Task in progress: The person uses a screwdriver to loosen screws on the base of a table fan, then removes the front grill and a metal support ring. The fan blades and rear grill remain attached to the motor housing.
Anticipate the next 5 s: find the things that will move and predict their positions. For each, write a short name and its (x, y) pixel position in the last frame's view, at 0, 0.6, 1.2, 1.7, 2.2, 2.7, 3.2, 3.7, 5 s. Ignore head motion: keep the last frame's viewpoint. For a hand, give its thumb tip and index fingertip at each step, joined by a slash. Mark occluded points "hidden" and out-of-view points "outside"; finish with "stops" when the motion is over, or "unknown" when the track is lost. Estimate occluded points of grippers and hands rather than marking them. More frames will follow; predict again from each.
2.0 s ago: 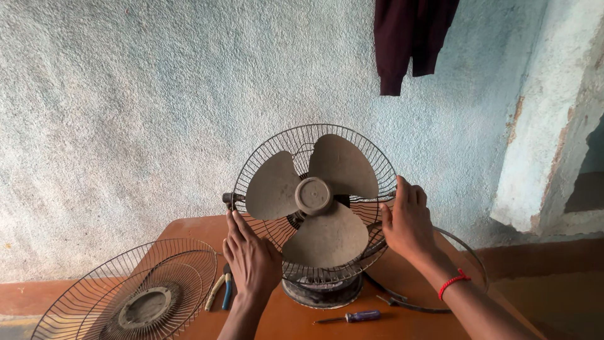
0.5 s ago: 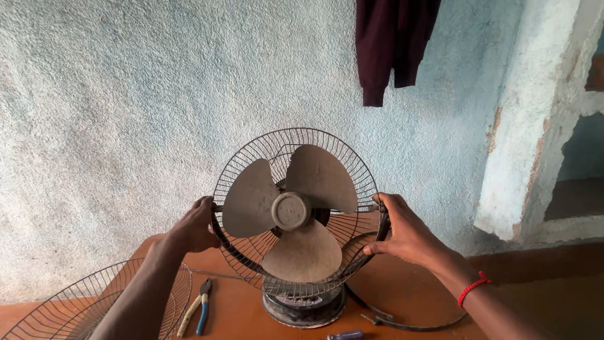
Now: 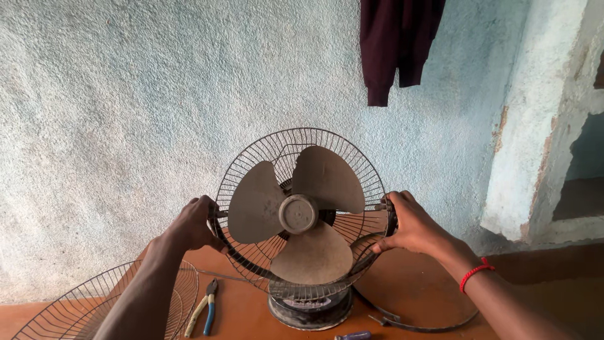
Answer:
left hand: (225, 251)/(214, 211) (236, 250)/(215, 217) (238, 253)/(214, 224) (238, 254)/(213, 222) (247, 212)/(266, 176) (287, 287)/(277, 251) (286, 252)/(282, 235) (287, 249)/(275, 233) (291, 213)/(284, 218)
right hand: (375, 252)/(386, 200) (376, 244)/(387, 198) (375, 236)/(388, 194) (375, 236)/(388, 199) (378, 231)/(388, 192) (378, 225)/(390, 191) (379, 217)/(391, 194) stops

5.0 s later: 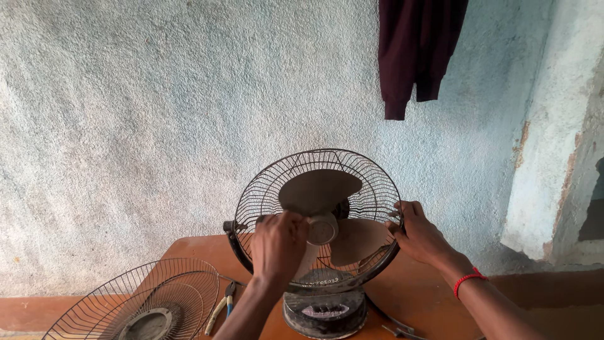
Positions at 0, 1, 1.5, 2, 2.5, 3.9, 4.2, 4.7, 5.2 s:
left hand: (304, 218)/(298, 222) (271, 196)/(269, 188) (244, 199)/(243, 188) (261, 198)/(263, 188) (245, 200)/(242, 196) (256, 233)/(224, 204) (254, 219)/(226, 199) (270, 237)/(234, 207) (275, 257)/(247, 235)
right hand: (390, 224)/(401, 206) (393, 223)/(398, 205) (392, 223)/(398, 206) (392, 222)/(397, 205) (393, 224)/(398, 206) (391, 236)/(397, 204) (391, 240)/(398, 210) (390, 245)/(402, 214) (387, 242)/(404, 209)

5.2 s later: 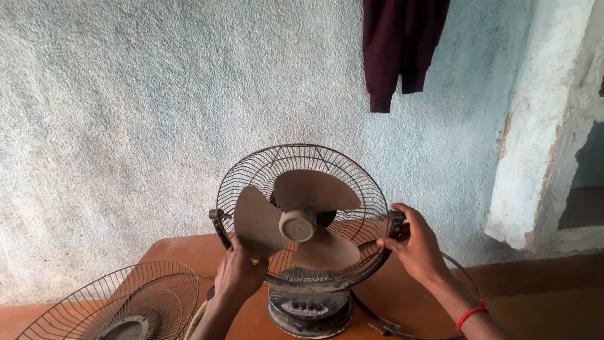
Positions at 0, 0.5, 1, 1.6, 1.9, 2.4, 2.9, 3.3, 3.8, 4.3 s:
screwdriver with purple-blue handle: hidden hidden hidden hidden outside (343, 269) (413, 192) (400, 208) (399, 218) (391, 243)
left hand: (262, 259)/(233, 237) (245, 257)/(229, 244) (227, 226)/(217, 209) (241, 194)/(241, 177) (256, 185)/(261, 177) (275, 191)/(277, 184) (249, 198)/(259, 187) (244, 160)/(255, 174) (255, 165)/(261, 182) (258, 152)/(271, 169)
right hand: (376, 241)/(393, 207) (382, 240)/(397, 208) (393, 248)/(415, 241) outside outside (348, 268)/(344, 267) (400, 204)/(411, 216) (386, 217)/(390, 227) (389, 230)/(388, 238) (376, 258)/(377, 265)

